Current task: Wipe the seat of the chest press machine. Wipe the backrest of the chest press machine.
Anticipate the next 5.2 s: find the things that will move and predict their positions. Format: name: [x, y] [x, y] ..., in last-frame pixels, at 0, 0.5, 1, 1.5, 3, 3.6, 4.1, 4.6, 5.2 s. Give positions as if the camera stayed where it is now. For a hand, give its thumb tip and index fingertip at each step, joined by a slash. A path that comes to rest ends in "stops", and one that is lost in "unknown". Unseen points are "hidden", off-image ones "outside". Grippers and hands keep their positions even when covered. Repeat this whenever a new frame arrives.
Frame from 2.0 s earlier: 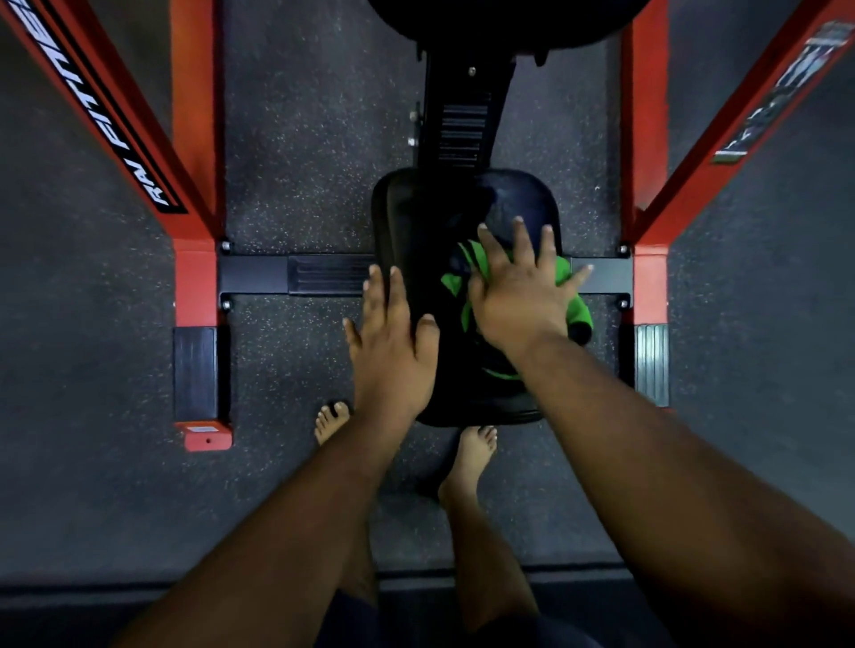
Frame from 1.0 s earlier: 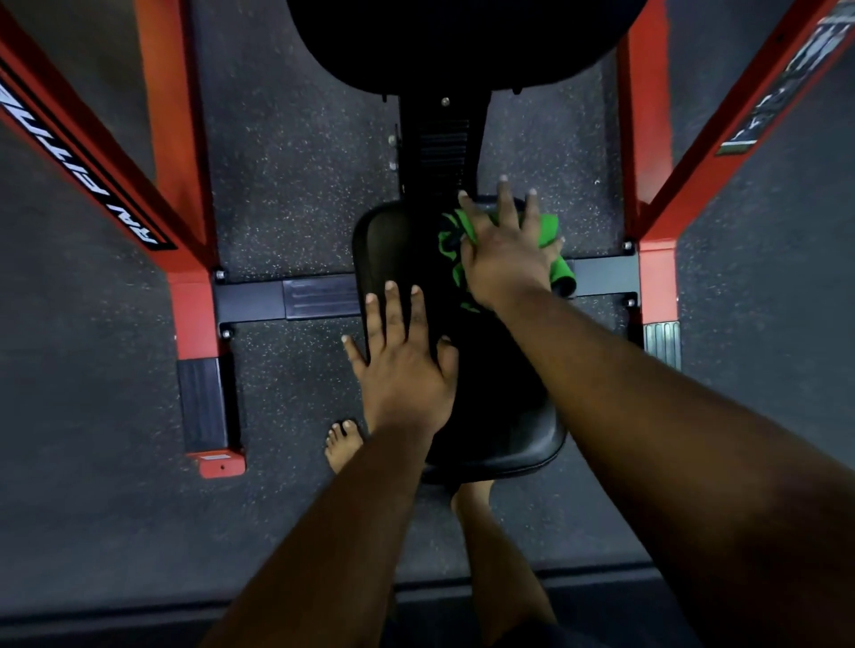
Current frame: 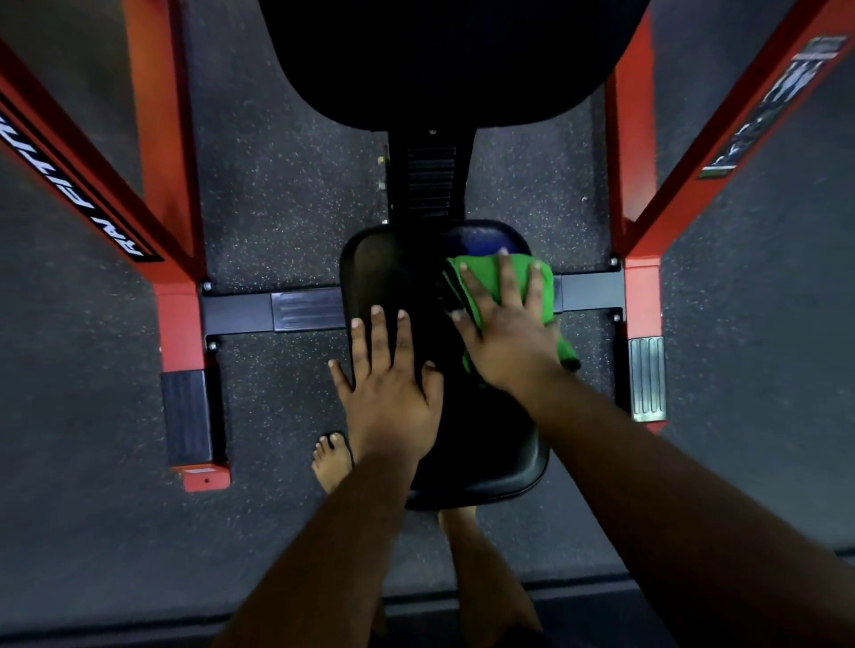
green microfiber cloth: [508, 307] [508, 305] [501, 250] [463, 243] [498, 280] [458, 269] [419, 273] [444, 436] [606, 641]
left hand: [425, 367]/[398, 315] [423, 365]/[394, 312] [423, 364]/[396, 312] [424, 365]/[397, 313] [402, 367]/[363, 312] [396, 365]/[370, 312] [372, 400]/[343, 357] [343, 441]/[316, 387] [549, 622]/[539, 553]
right hand: [459, 311]/[467, 264] [466, 301]/[472, 255] [479, 254]/[479, 205] [431, 265]/[415, 225] [455, 257]/[461, 218] [411, 245]/[414, 205] [371, 272]/[365, 231] [405, 494]/[382, 444] outside/[532, 510]

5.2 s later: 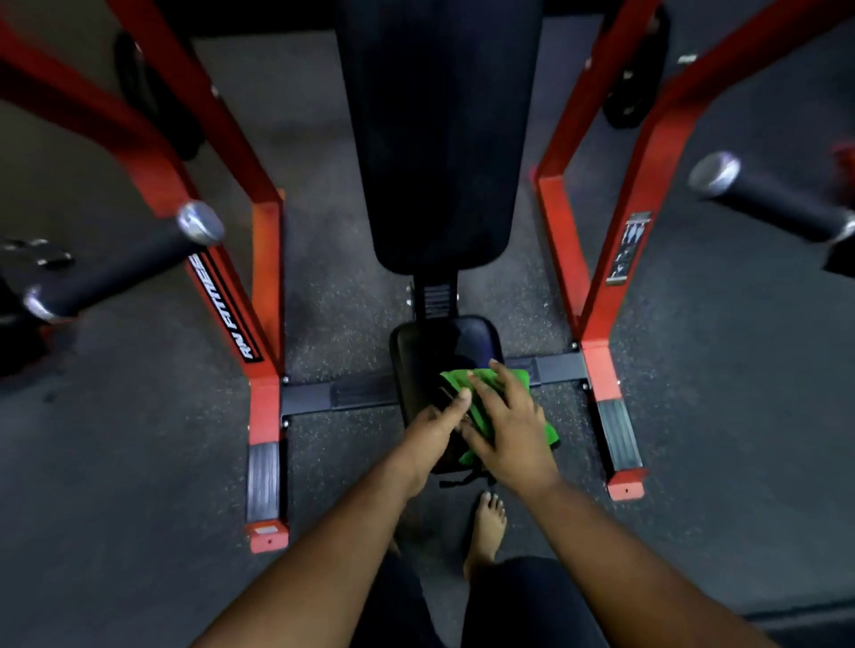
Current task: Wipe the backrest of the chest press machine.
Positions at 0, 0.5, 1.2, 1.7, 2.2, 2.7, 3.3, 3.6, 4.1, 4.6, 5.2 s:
green microfiber cloth: [494, 412] [444, 248] outside outside outside outside outside outside outside outside outside
left hand: [471, 389]/[478, 401] [428, 198]/[424, 184] outside outside outside outside outside outside outside outside outside
right hand: [458, 428]/[469, 376] [471, 230]/[487, 216] outside outside outside outside outside outside outside outside outside

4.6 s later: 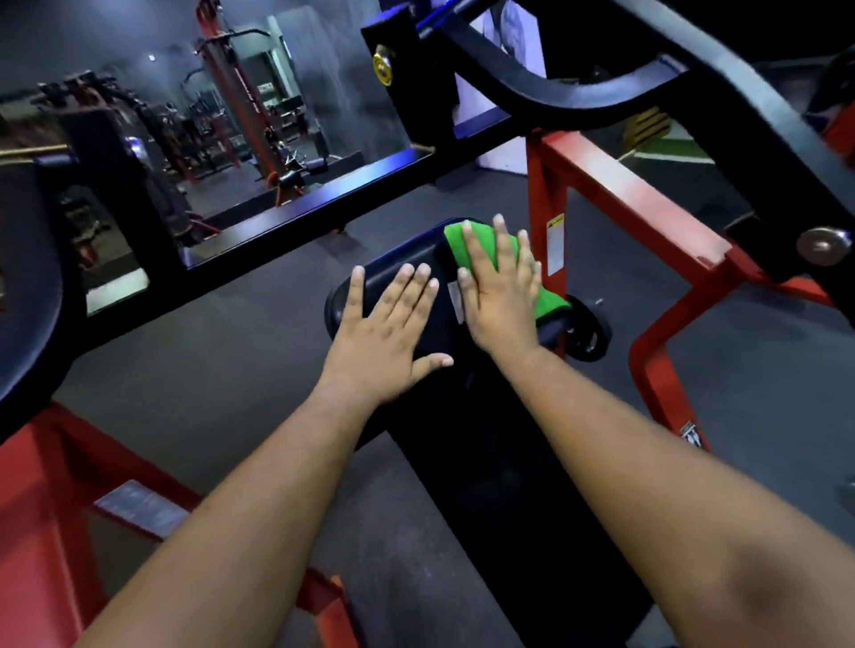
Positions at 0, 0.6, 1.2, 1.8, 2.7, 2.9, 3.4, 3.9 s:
green microfiber cloth: [502, 274] [515, 288] [505, 360] [498, 505] [568, 407] [602, 486] [640, 554] [646, 564]
left hand: [450, 354]/[428, 279] [449, 356]/[425, 281] [453, 364]/[432, 286] [445, 418]/[449, 364] [497, 425]/[506, 358] [498, 424]/[504, 359] [559, 505]/[584, 448] [569, 500]/[585, 443]
right hand: [466, 270]/[471, 227] [481, 286]/[485, 243] [467, 376]/[474, 330] [464, 540]/[454, 499] [531, 397]/[548, 362] [578, 476]/[603, 446] [625, 537]/[647, 519] [644, 553]/[663, 541]

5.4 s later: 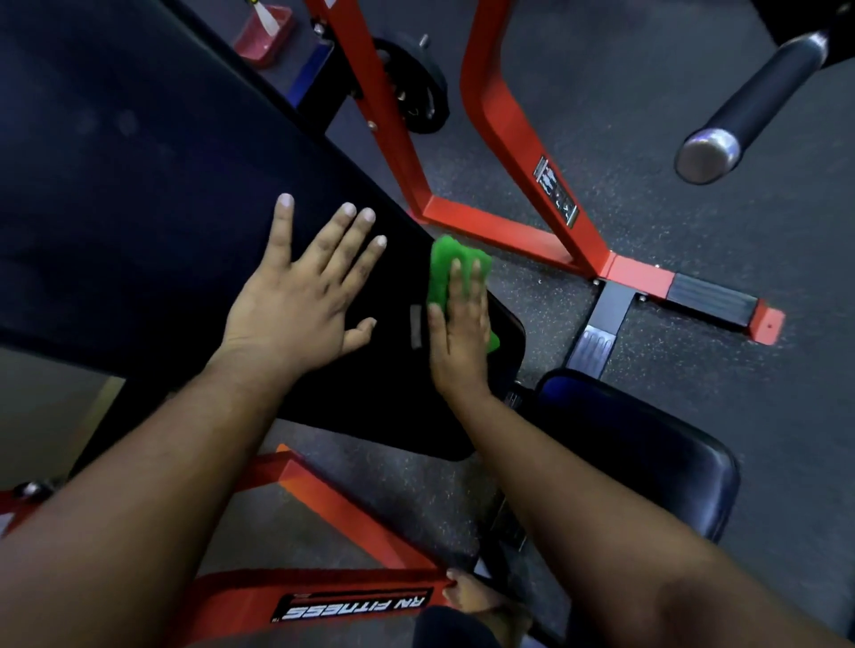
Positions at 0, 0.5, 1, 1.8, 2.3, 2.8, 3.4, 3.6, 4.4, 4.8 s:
green microfiber cloth: [461, 294] [249, 170] outside [114, 289] [302, 324] [345, 379] [371, 396] [446, 433] [451, 525] outside
left hand: [382, 320]/[384, 233] [192, 266]/[123, 148] [30, 311]/outside [77, 385]/outside [196, 416]/[5, 359] [222, 426]/[53, 377] [353, 478]/[293, 425] [416, 515]/[382, 453] [434, 552]/[388, 525] outside
right hand: [438, 305]/[463, 267] [213, 226]/[182, 139] outside [155, 348]/[27, 333] [318, 365]/[243, 352] [375, 406]/[301, 398] [381, 429]/[338, 421] [463, 461]/[424, 455] [481, 578]/[437, 537] outside/[525, 543]

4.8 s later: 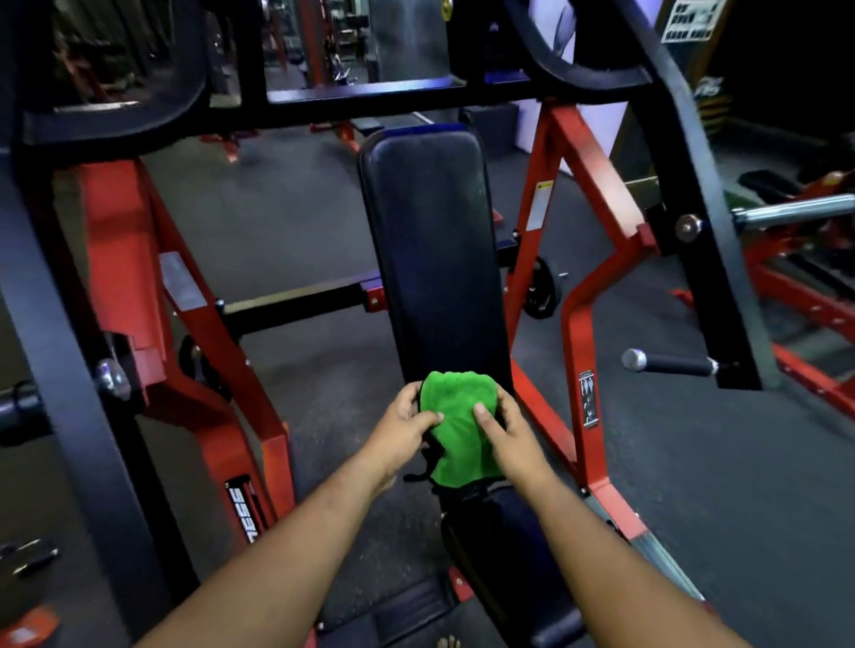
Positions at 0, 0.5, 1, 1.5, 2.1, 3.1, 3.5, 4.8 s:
green microfiber cloth: [461, 428] [563, 479] outside outside outside outside outside [804, 128]
left hand: [440, 417]/[440, 393] [523, 445]/[513, 451] [834, 514]/[845, 537] outside outside outside outside [797, 119]/[799, 118]
right hand: [470, 410]/[480, 386] [595, 460]/[599, 445] outside outside outside outside outside [819, 122]/[814, 127]

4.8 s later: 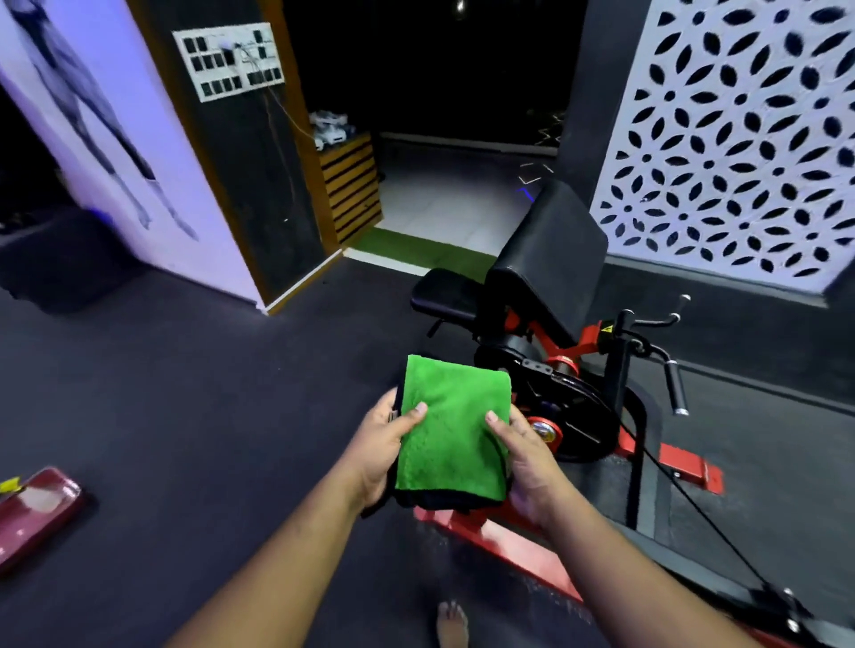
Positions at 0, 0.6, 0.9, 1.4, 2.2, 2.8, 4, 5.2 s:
green microfiber cloth: [453, 430] [478, 269] [531, 228] [519, 254] [565, 204] [594, 227] [598, 238] [570, 209]
left hand: [425, 410]/[427, 391] [441, 275]/[441, 268] [465, 251]/[471, 250] [493, 240]/[496, 241] [544, 194]/[541, 190] [564, 189]/[553, 183] [563, 188]/[554, 182] [561, 181]/[552, 183]
right hand: [480, 416]/[474, 401] [485, 270]/[484, 249] [514, 249]/[520, 218] [495, 251]/[518, 236] [545, 195]/[558, 184] [578, 216]/[588, 212] [587, 230]/[602, 230] [557, 207]/[568, 197]

